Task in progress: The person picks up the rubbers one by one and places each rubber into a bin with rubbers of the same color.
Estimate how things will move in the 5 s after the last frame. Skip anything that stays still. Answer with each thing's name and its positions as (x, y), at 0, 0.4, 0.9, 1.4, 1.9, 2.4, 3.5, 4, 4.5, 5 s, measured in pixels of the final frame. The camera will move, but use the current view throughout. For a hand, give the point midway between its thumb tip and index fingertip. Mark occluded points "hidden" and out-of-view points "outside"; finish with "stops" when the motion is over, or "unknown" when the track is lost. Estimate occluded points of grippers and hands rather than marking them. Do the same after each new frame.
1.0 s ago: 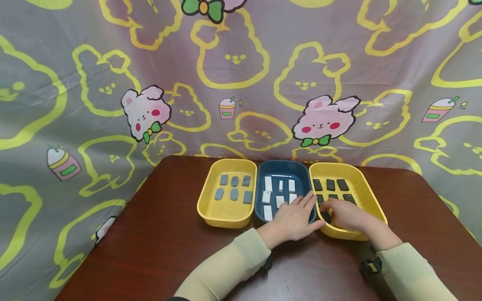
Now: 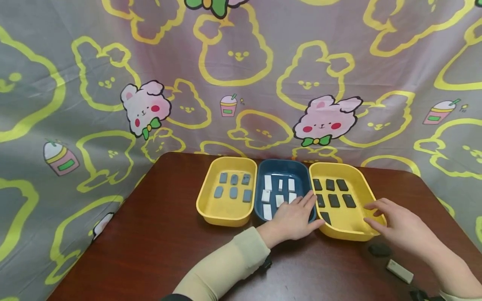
black rubber: (379, 249) (379, 249) (379, 248) (380, 248) (381, 248) hidden (353, 210) (344, 217) (340, 220) (340, 221)
right hand: (364, 218) (389, 234) (384, 251) (378, 255) (381, 255) unknown

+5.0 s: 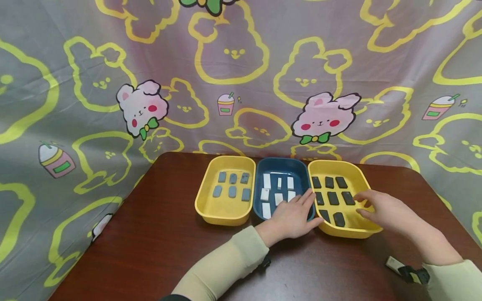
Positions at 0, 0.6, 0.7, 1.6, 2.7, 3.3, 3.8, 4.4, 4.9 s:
white rubber: (396, 266) (396, 266) (396, 266) (395, 272) (399, 241) (373, 211) (330, 195) (293, 205) (281, 213)
left hand: (320, 207) (320, 207) (320, 207) (320, 207) (319, 208) (277, 198) (267, 203) (268, 204) unknown
right hand: (357, 210) (397, 243) (394, 253) (389, 273) (396, 243) (369, 213) (327, 200) (291, 208) (277, 215)

